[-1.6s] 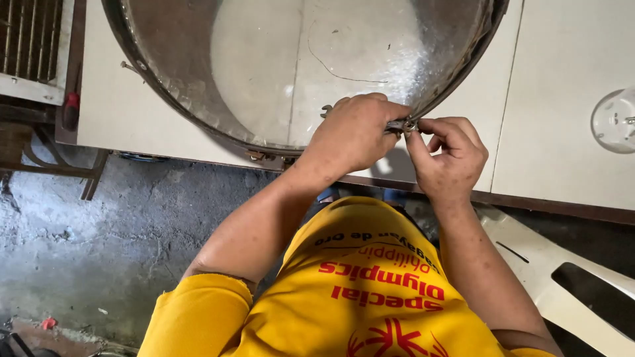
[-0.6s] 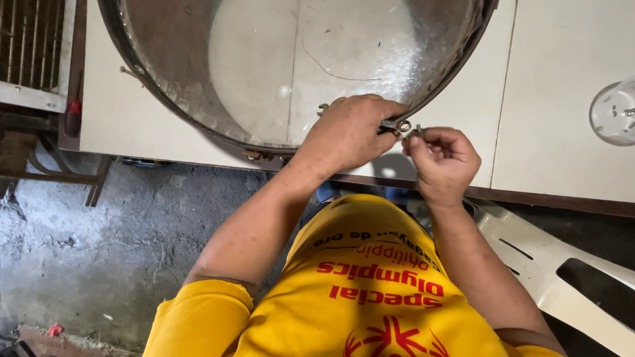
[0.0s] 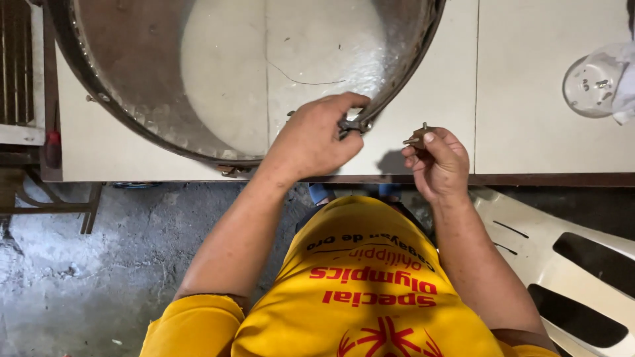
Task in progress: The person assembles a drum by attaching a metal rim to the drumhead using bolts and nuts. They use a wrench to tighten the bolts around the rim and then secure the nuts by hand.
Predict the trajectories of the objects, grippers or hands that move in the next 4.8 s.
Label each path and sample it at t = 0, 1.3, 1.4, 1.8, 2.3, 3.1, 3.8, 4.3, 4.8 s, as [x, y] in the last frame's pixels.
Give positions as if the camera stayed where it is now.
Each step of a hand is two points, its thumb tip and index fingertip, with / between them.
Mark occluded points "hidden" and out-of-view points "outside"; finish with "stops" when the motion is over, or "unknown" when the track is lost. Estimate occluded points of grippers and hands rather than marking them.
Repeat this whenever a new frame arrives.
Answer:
drum with clear head and dark metal rim: [248, 58] [248, 58] [248, 58] [248, 58] [248, 58] [248, 58] [280, 64] [310, 41] [304, 32]
small silver combination wrench: [332, 122] [333, 126] [334, 128] [335, 127] [333, 129] [336, 124] [175, 172] [170, 172] [177, 167]
bolt with rusty metal clamp: [419, 138] outside [631, 80] [633, 79] [595, 85] [603, 87] stops
left hand: [354, 137]/[369, 106] [356, 132]/[350, 108] [357, 130]/[350, 108] [357, 127]/[352, 110] [356, 129]/[346, 112] [358, 125]/[352, 105] [176, 146]/[175, 132] [183, 151]/[196, 159] [185, 151]/[169, 143]
right hand: [427, 137]/[427, 138] outside [627, 89]/[628, 83] outside [598, 84]/[611, 87] [631, 77]/[632, 71] [470, 18]/[460, 15] outside outside

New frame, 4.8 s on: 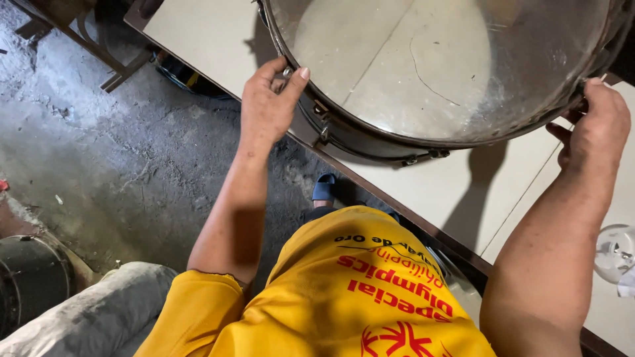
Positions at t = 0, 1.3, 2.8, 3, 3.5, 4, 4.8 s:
drum with clear head and dark metal rim: [437, 52] [397, 31] [436, 48] [378, 71] stops
small silver combination wrench: [281, 79] outside outside [321, 24] [421, 232] [431, 232] [392, 221]
left hand: [305, 71]/[284, 57] outside outside [308, 53]/[332, 43] [416, 236]/[415, 238] [426, 241]/[418, 224] [401, 182]/[416, 172]
right hand: [594, 84]/[580, 85] [479, 134]/[476, 130] [424, 204]/[427, 198] [455, 220]/[446, 212] [431, 239]/[409, 224] [443, 255]/[429, 246] [382, 230]/[390, 220]

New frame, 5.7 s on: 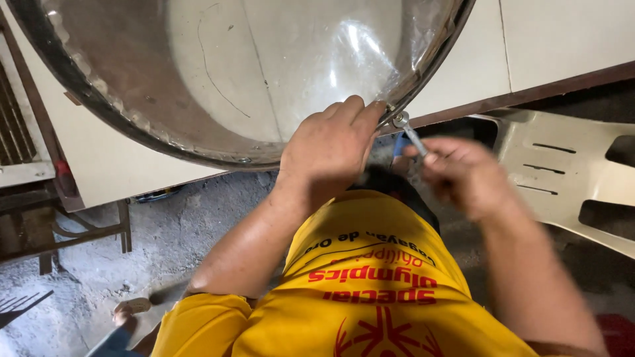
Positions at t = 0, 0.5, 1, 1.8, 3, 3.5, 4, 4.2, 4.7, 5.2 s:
small silver combination wrench: [419, 146] [444, 129] [404, 161] [391, 154] [405, 151] [394, 149] [426, 97] [444, 91] [410, 148] [390, 154]
left hand: [378, 130]/[376, 106] [370, 138]/[373, 101] [372, 139]/[383, 96] stops
right hand: [430, 160]/[416, 150] [462, 139]/[444, 144] [408, 175]/[396, 173] [386, 165]/[374, 166] [407, 163]/[392, 171] [392, 164]/[377, 167] [437, 97]/[433, 94] [457, 86]/[453, 81] [419, 169]/[420, 145] [382, 175]/[391, 152]

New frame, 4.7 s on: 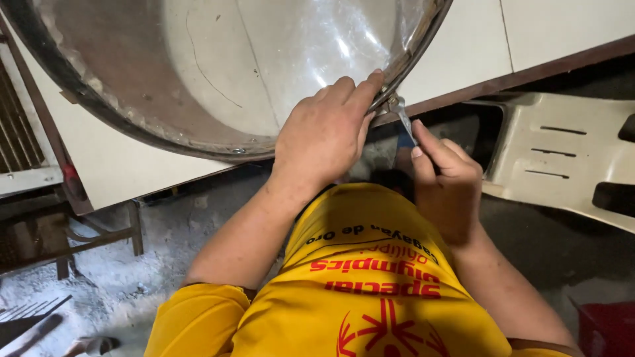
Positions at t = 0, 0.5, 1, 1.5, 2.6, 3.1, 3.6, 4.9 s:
small silver combination wrench: [409, 129] [389, 136] [407, 128] [443, 84] [396, 128] [434, 81] [416, 122] [436, 86]
right hand: [420, 150]/[419, 125] [382, 158]/[390, 135] [410, 149]/[410, 127] [462, 88]/[445, 76] [392, 150]/[404, 127] [455, 73]/[434, 72] [427, 144]/[421, 120] [456, 96]/[433, 83]

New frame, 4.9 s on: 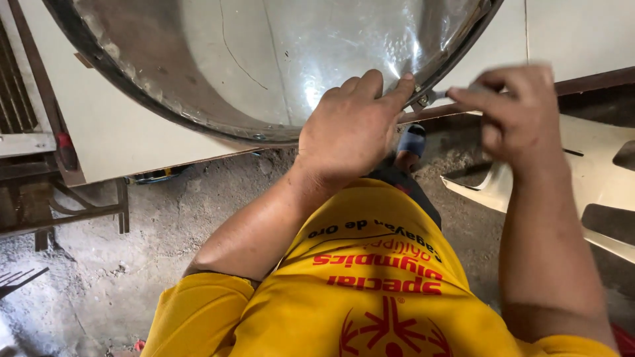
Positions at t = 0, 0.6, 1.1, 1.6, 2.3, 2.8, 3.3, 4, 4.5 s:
small silver combination wrench: [460, 95] [447, 130] [416, 138] [431, 150] [416, 139] [405, 136] [439, 127] [446, 130] [421, 137]
left hand: [392, 120]/[407, 74] [394, 116]/[408, 79] [395, 117]/[407, 77] [393, 116]/[410, 78] [393, 114]/[410, 78] [387, 134]/[407, 78] [392, 114]/[408, 78] [392, 117]/[406, 80] [396, 116]/[409, 81]
right hand: [479, 107]/[458, 92] [451, 152]/[450, 135] [412, 180]/[412, 137] [429, 172]/[438, 137] [411, 167]/[420, 131] [379, 170]/[380, 168] [444, 143]/[437, 123] [450, 144]/[446, 125] [419, 147]/[423, 141]

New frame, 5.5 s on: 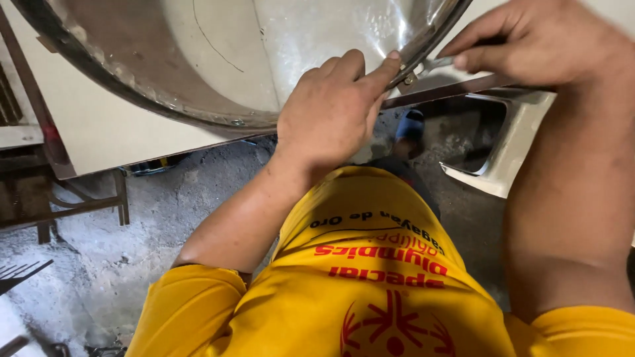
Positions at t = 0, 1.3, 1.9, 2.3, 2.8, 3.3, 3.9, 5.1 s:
small silver combination wrench: [446, 61] [435, 100] [434, 97] [433, 95] [436, 96] [440, 94] [440, 92] [439, 88]
left hand: [379, 98]/[394, 55] [361, 105]/[394, 51] [362, 96]/[396, 53] [364, 96]/[393, 55] [365, 89]/[390, 53] [366, 94]/[396, 51] [379, 98]/[397, 52] [378, 99]/[396, 55]
right hand: [460, 63]/[446, 61] [435, 107]/[431, 89] [439, 97]/[454, 69] [409, 80]/[417, 75] [409, 77]/[421, 73] [416, 83]/[423, 68] [412, 85]/[426, 65] [402, 83]/[431, 72]

